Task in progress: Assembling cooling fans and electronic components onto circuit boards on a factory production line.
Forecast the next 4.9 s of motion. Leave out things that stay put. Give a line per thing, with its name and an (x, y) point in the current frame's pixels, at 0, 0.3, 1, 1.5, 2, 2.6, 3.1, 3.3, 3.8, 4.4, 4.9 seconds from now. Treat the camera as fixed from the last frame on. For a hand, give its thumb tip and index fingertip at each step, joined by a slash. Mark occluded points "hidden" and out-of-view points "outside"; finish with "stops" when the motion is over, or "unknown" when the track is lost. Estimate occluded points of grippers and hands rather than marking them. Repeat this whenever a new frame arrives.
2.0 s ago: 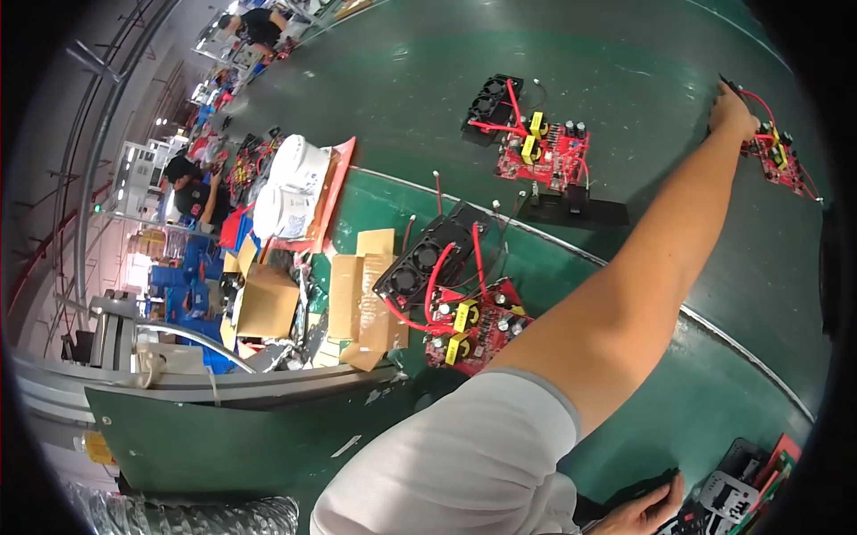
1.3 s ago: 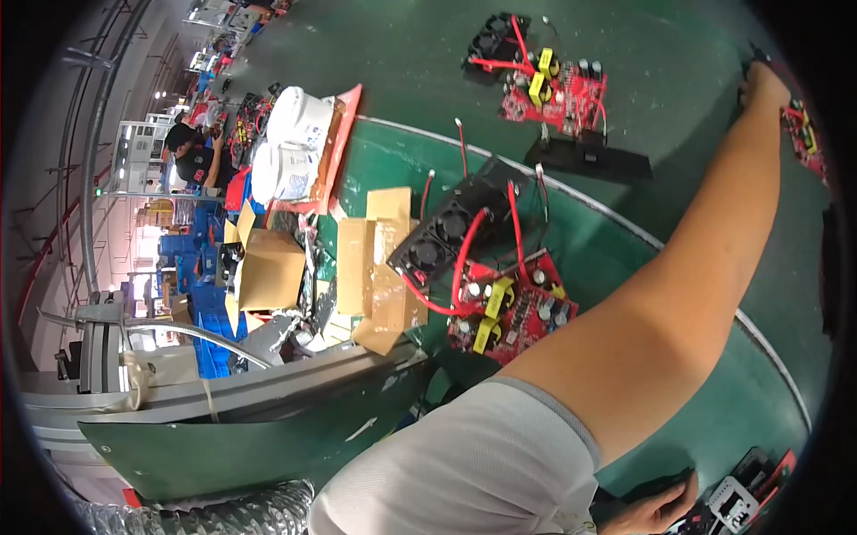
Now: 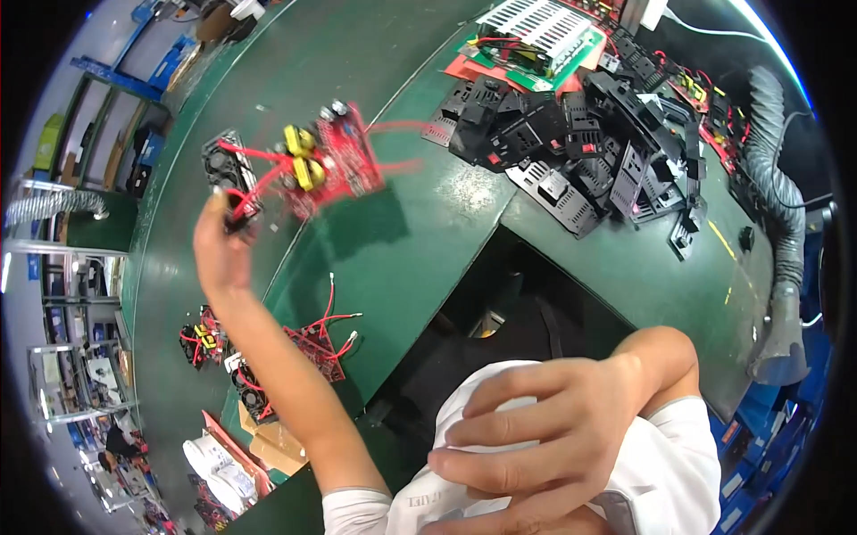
red circuit board with attached twin fans: (311, 160) (357, 261) (354, 241) (318, 256) (318, 256) (344, 238) (335, 237) (335, 238) (337, 234) stops
black vented socket panel: (474, 118) (474, 118) (455, 111) (414, 207) (429, 202) (442, 136) (451, 152) (450, 158) (437, 163) (434, 167) (443, 175)
left hand: (212, 190)/(225, 187) (291, 279)/(294, 273) (403, 262)/(382, 215) (377, 198)/(359, 167) (401, 184)/(379, 139) (423, 206)/(414, 183) (408, 188)/(408, 174) (406, 184)/(405, 171) (411, 188)/(409, 173) (412, 189)/(411, 174) (423, 195)/(421, 185)
right hand: (489, 473)/(442, 525) (463, 134)/(443, 84) (494, 108)/(463, 74) (445, 195)/(433, 186) (477, 190)/(439, 199) (446, 151)/(439, 132) (453, 156)/(440, 143) (451, 162)/(436, 152) (445, 170)/(427, 163) (441, 178)/(425, 162) (448, 190)/(440, 165)

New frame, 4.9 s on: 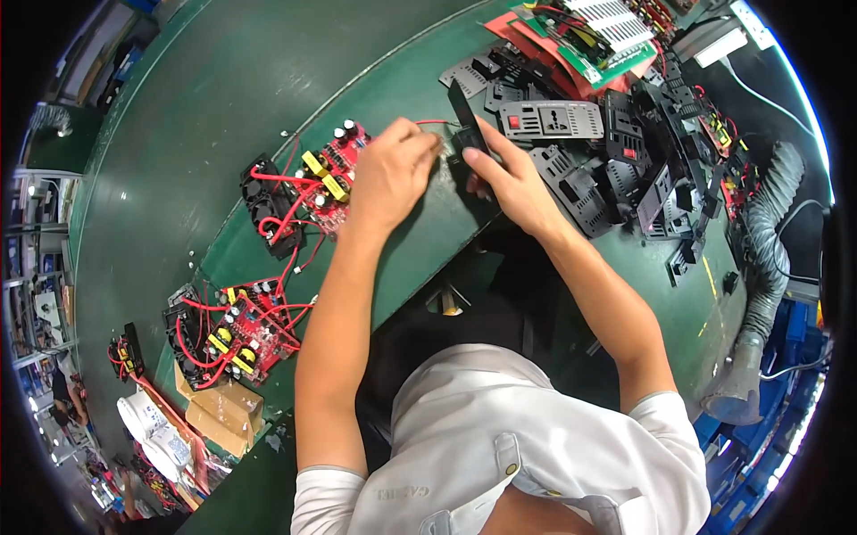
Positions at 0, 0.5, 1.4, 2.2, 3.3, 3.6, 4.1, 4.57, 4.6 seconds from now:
red circuit board with attached twin fans: (327, 177) (303, 180) (311, 172) (325, 177) (329, 181) (339, 181) (348, 192) (339, 194) (335, 194)
black vented socket panel: (470, 134) (465, 138) (424, 136) (447, 142) (456, 148) (466, 133) (466, 150) stops
left hand: (432, 150)/(432, 138) (438, 124)/(443, 107) (395, 169)/(398, 157) (420, 173)/(417, 169) (438, 185)/(427, 174) (262, 181)/(224, 159) (284, 220)/(254, 182) (272, 203)/(241, 174) (269, 200)/(238, 172)
right hand: (464, 152)/(458, 123) (462, 158)/(461, 132) (428, 143)/(410, 131) (437, 156)/(433, 130) (451, 165)/(454, 134) (477, 156)/(485, 114) (313, 175)/(304, 169) (307, 159)/(301, 151) (310, 155)/(305, 147)

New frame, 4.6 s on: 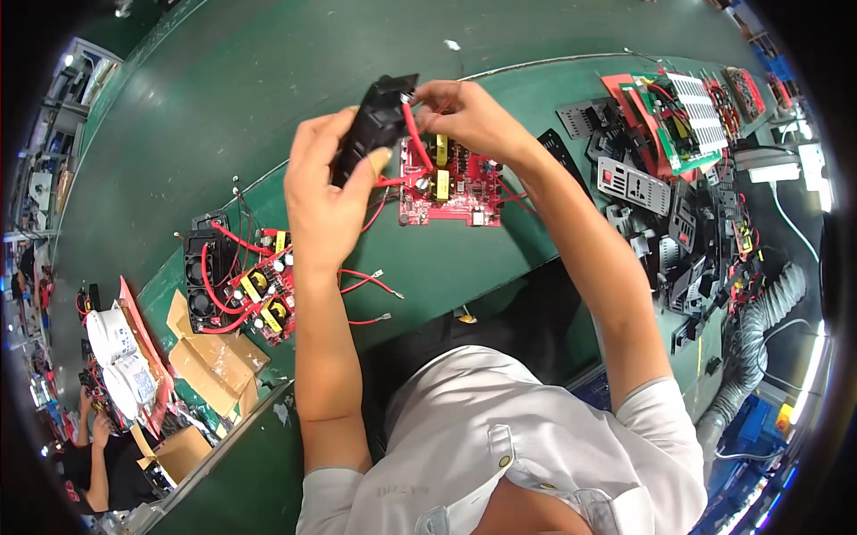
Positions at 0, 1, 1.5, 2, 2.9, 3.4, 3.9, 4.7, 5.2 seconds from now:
red circuit board with attached twin fans: (439, 174) (427, 169) (449, 149) (442, 165) (453, 150) (461, 149) (446, 149) stops
black vented socket panel: (558, 152) (558, 152) (558, 152) (558, 152) (558, 152) (558, 152) (547, 175) (547, 165) (544, 168)
left hand: (381, 153)/(361, 109) (383, 187)/(382, 172) (428, 188)/(424, 175) (383, 225)/(395, 209) (486, 197)/(492, 183) (479, 201)/(492, 185) (489, 203)/(503, 187) (496, 203)/(500, 192) (488, 205)/(500, 178)
right hand: (418, 125)/(411, 115) (478, 163)/(475, 153) (491, 158)/(487, 149) (491, 139)/(494, 137) (504, 200)/(506, 192) (505, 202)/(500, 203) (537, 209)/(534, 201) (519, 208)/(533, 184) (532, 208)/(542, 190)

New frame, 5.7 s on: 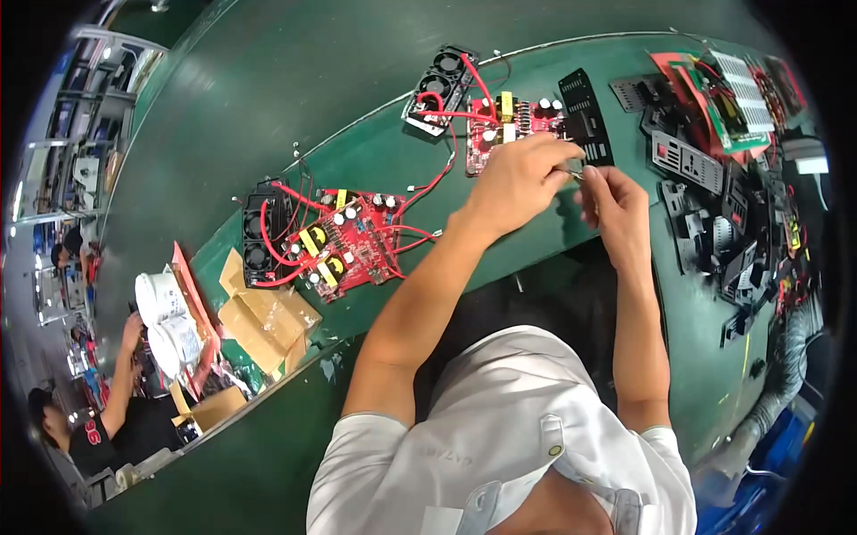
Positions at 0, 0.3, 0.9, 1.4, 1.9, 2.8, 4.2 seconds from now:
red circuit board with attached twin fans: (506, 123) (491, 122) (499, 120) (496, 121) (495, 122) (507, 127) (523, 148)
black vented socket panel: (585, 123) (585, 123) (598, 127) (586, 126) (582, 134) (585, 145) (616, 123)
left hand: (556, 171)/(567, 150) (550, 176)/(558, 158) (548, 175)/(553, 162) (550, 176)/(553, 161) (551, 177)/(554, 166) (568, 192)/(567, 180) (521, 166)/(495, 113)
right hand: (579, 167)/(570, 185) (566, 171)/(559, 176) (590, 171)/(610, 144) (575, 179)/(581, 152) (571, 184)/(577, 155) (584, 195)/(589, 169) (559, 140)/(554, 107)

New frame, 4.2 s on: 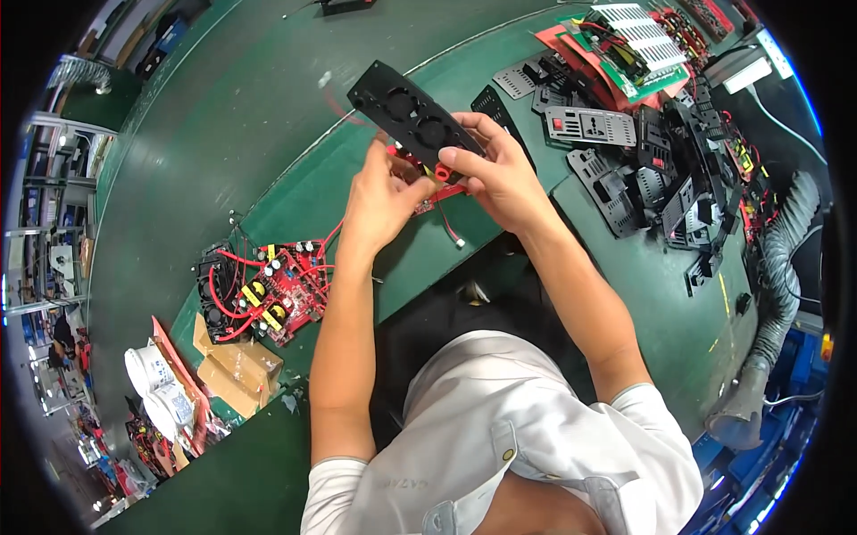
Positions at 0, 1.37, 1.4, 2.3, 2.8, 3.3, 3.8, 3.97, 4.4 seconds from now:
red circuit board with attached twin fans: (420, 166) (449, 195) (447, 192) (437, 185) (434, 188) (433, 188) (431, 190) (436, 187) (438, 184)
black vented socket panel: (498, 115) (493, 116) (484, 113) (432, 95) stops
left hand: (428, 183)/(395, 140) (389, 202)/(412, 193) (390, 201)/(413, 189) (402, 168)/(412, 150) (415, 137)/(421, 126) (415, 141)/(421, 130) (412, 145)/(422, 133) stops
right hand: (439, 150)/(438, 119) (508, 176)/(506, 175) (505, 164)/(505, 166) (430, 139)/(429, 136) (433, 141)/(433, 138) (436, 147)/(439, 141) (436, 152)/(429, 143) (444, 146)/(438, 136) (451, 157)/(447, 146)

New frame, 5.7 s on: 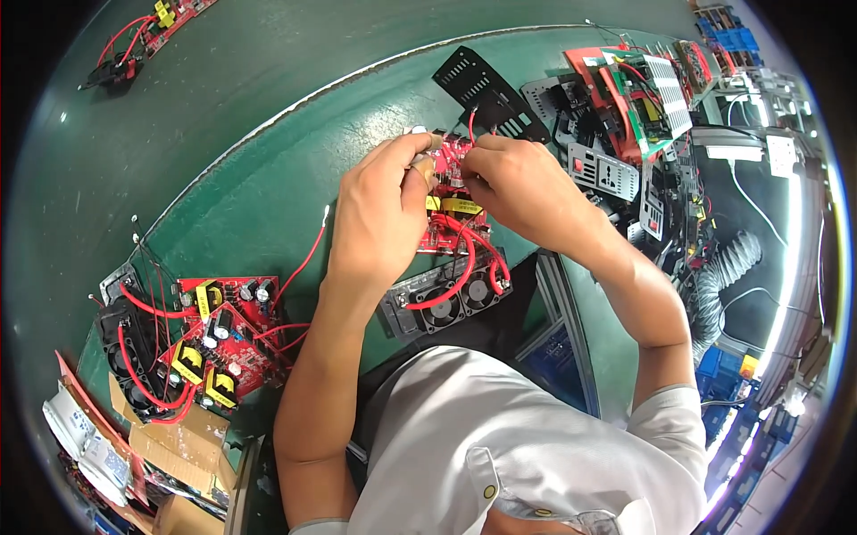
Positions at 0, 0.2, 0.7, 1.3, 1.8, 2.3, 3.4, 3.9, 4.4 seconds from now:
left hand: (418, 169)/(426, 144) (417, 166)/(427, 140) (404, 159)/(419, 136) (402, 163)/(419, 138) (411, 158)/(414, 128) (415, 158)/(407, 118) (426, 174)/(408, 121) (425, 182)/(406, 132) (425, 180)/(407, 131)
right hand: (473, 178)/(476, 171) (472, 180)/(476, 172) (478, 183)/(487, 179) (480, 181)/(486, 176) (474, 182)/(476, 174) (439, 182)/(441, 159) (471, 176)/(477, 163) (478, 178)/(482, 175) (475, 178)/(480, 171)

